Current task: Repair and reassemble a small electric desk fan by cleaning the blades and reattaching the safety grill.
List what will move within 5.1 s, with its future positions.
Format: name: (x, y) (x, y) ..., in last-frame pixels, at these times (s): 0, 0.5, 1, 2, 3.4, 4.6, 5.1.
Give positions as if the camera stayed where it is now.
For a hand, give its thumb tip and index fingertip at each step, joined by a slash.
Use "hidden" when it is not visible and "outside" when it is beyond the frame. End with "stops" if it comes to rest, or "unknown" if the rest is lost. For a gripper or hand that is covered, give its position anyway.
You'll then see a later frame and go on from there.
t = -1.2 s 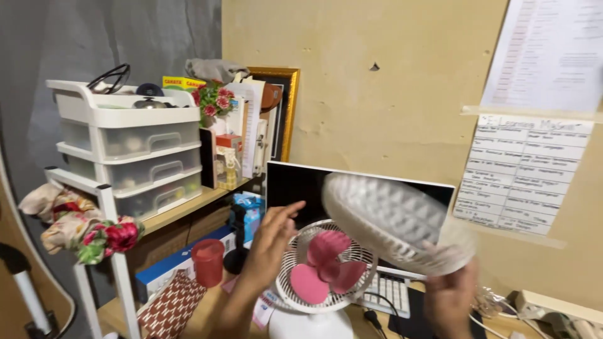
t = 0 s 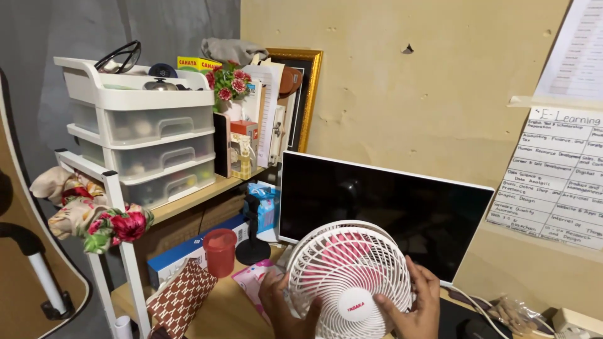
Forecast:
white front fan grill: (351, 285) (347, 279) (351, 279) (349, 274) (348, 277) (351, 248) (361, 250)
white desk fan with pink blades: (341, 273) (341, 273) (341, 277) (343, 284) (339, 290) (344, 271) (352, 271)
right hand: (379, 294)/(409, 262) (373, 280)/(400, 256) (389, 274)/(406, 253) (383, 269)/(388, 252) (380, 305)/(388, 260) (373, 285)/(385, 249) (378, 294)/(389, 257)

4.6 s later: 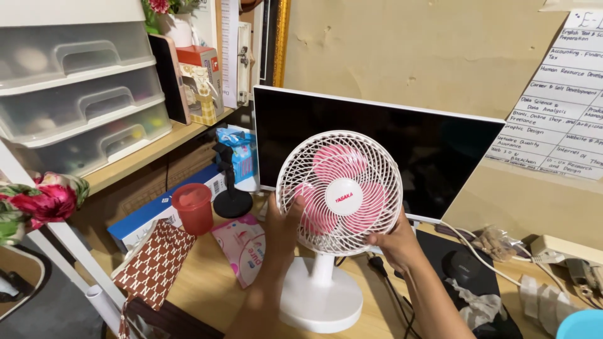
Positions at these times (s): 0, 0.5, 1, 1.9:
white front fan grill: (341, 195) (352, 196) (369, 197) (351, 227)
white desk fan with pink blades: (334, 218) (341, 218) (354, 220) (345, 240)
left hand: (300, 198)/(293, 188) (297, 209)/(297, 193) (336, 229)/(323, 201) (311, 262)/(301, 211)
right hand: (366, 234)/(377, 192) (371, 240)/(380, 200) (391, 237)/(390, 204) (402, 260)/(393, 233)

